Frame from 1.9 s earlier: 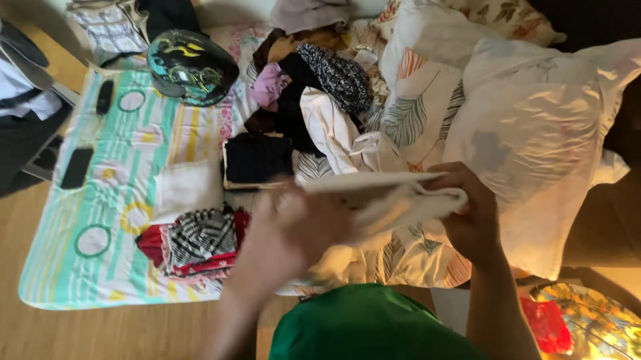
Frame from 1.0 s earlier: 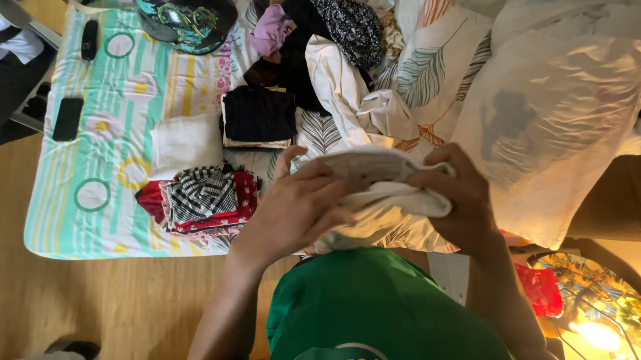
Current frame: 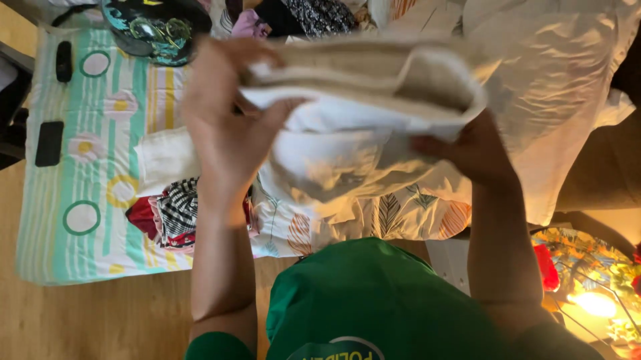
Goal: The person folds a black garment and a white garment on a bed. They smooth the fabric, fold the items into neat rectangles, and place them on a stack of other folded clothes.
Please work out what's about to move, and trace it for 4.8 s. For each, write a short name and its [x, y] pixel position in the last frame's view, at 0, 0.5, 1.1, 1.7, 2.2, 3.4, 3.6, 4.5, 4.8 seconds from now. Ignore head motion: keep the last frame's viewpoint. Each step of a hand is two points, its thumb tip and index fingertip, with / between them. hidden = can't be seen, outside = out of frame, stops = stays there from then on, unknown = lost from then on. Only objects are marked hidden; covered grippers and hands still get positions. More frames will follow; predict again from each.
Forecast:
white trousers: [361, 125] [383, 119] [395, 116] [407, 118] [370, 126] [366, 155] [372, 162] [358, 153] [347, 161]
left hand: [305, 103]/[278, 73] [325, 121]/[325, 109] [331, 185]/[318, 146] [283, 181]/[273, 147] [311, 170]/[320, 160] [289, 146]/[286, 130] [286, 145]/[284, 145] [285, 141]/[290, 141] [282, 137]/[289, 134]
right hand: [418, 145]/[427, 87] [494, 67]/[495, 43] [457, 88]/[461, 60] [473, 81]/[478, 46] [437, 91]/[434, 64] [446, 117]/[433, 113] [439, 118]/[428, 113] [462, 120]/[434, 113] [434, 137]/[412, 131]

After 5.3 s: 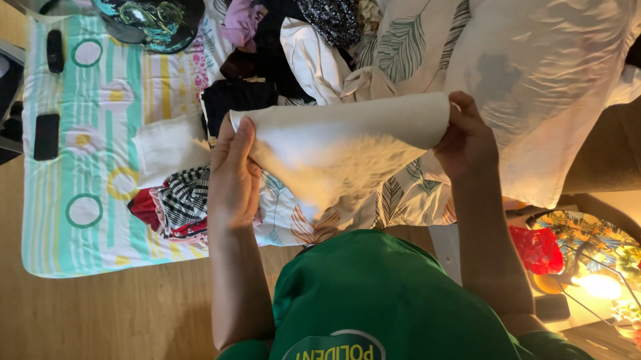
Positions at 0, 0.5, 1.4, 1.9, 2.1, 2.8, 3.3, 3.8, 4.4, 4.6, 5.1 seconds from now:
white trousers: [335, 145] [332, 147] [326, 141] [340, 153] [341, 146] [342, 141] [338, 159] [320, 178] [338, 157] [357, 134] [344, 140]
left hand: [245, 126]/[247, 101] [266, 130]/[267, 120] [261, 129]/[243, 113] [291, 140]/[276, 115] [298, 150]/[275, 105] [299, 146]/[289, 117] [286, 139]/[275, 118] [307, 156]/[310, 137] [327, 195]/[314, 145] [350, 236]/[327, 139] [300, 146]/[301, 131]
right hand: [453, 107]/[457, 98] [415, 139]/[430, 89] [401, 135]/[415, 84] [405, 127]/[425, 81] [412, 120]/[425, 78] [406, 119]/[420, 76] [393, 134]/[406, 124] [336, 165]/[337, 146] [361, 130]/[357, 121] [383, 128]/[378, 121] [373, 127]/[366, 123]

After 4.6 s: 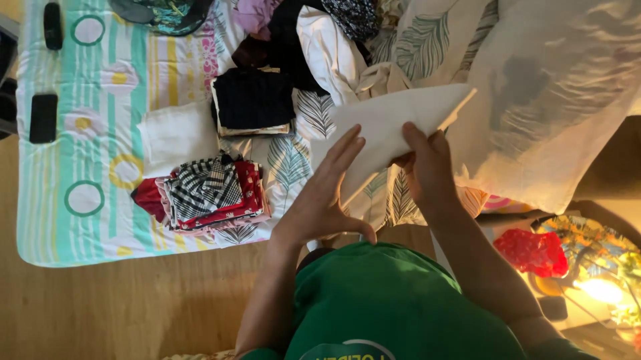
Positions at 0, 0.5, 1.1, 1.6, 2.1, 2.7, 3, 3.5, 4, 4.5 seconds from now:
white trousers: [383, 132] [371, 139] [357, 104] [334, 162] [328, 155] [333, 153] [331, 146] [329, 152] [328, 160] [325, 148]
left hand: [376, 239]/[363, 140] [326, 142]/[329, 126] [286, 144]/[303, 125] [314, 223]/[306, 214] [318, 141]/[303, 130] [322, 128]/[311, 128] [317, 136]/[314, 133] [310, 157]/[297, 155] [304, 201]/[297, 202] [326, 183]/[328, 170]
right hand: [411, 127]/[405, 120] [401, 126]/[392, 121] [370, 166]/[375, 156] [343, 245]/[335, 253] [336, 141]/[352, 133] [356, 129]/[365, 125] [352, 128]/[356, 126] [349, 156]/[359, 155] [351, 192]/[358, 191] [326, 196]/[330, 182]

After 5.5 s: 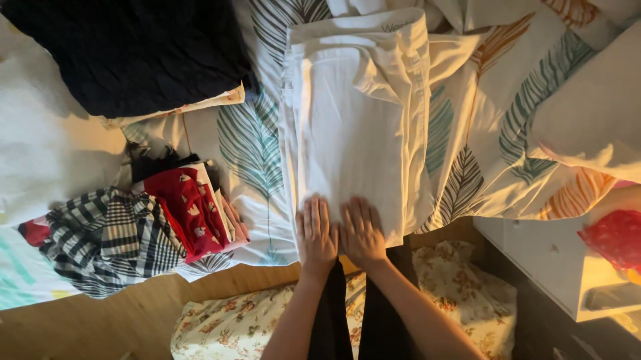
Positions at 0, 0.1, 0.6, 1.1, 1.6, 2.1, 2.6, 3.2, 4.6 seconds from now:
white trousers: [356, 135] [356, 135] [359, 143] [347, 122] [343, 117] [343, 117] [351, 115] [348, 121] [341, 99]
left hand: [335, 224]/[321, 200] [336, 225]/[320, 201] [329, 124]/[282, 106] [299, 54]/[252, 31] [333, 169]/[321, 142] [325, 209]/[304, 185] [312, 203]/[280, 189] [312, 220]/[302, 214] [280, 119]/[249, 114]
right hand: [342, 224]/[348, 201] [342, 235]/[345, 213] [384, 124]/[437, 93] [384, 53]/[437, 12] [342, 175]/[349, 146] [385, 164]/[404, 136] [398, 186]/[440, 164] [398, 206]/[407, 193] [397, 104]/[423, 83]

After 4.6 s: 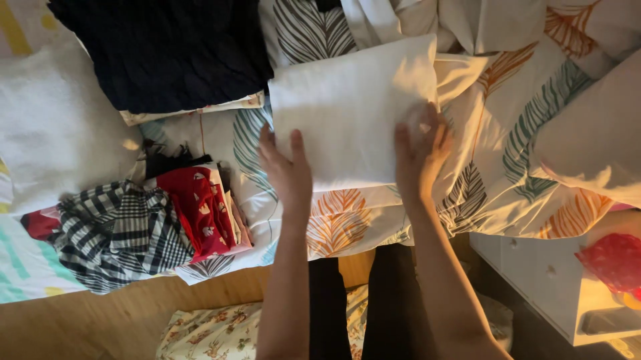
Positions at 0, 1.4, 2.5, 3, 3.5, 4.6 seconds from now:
white trousers: [353, 115] [367, 122] stops
left hand: [297, 131]/[267, 125] [349, 98]/[337, 67] [347, 103]/[334, 72] [339, 139]/[311, 111] [301, 159]/[284, 153] [464, 108]/[470, 75]
right hand: [407, 124]/[433, 106] [356, 100]/[369, 68] [361, 104]/[380, 71] [409, 155]/[437, 129] [479, 174]/[485, 161] [451, 177]/[453, 177]

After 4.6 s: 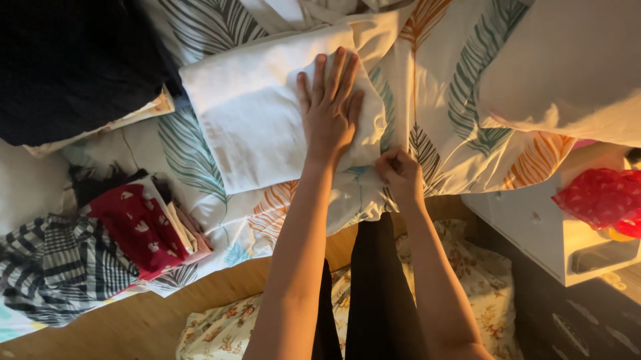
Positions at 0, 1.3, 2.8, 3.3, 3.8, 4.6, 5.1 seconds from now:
white trousers: [285, 110] [287, 121] [285, 150] [116, 177] outside outside outside
left hand: [361, 91]/[353, 56] [236, 150]/[200, 156] [170, 186]/[205, 178] outside/[17, 245] outside outside outside
right hand: [380, 161]/[382, 161] [318, 138]/[353, 105] [336, 132]/[320, 124] [144, 161]/[154, 142] outside outside outside

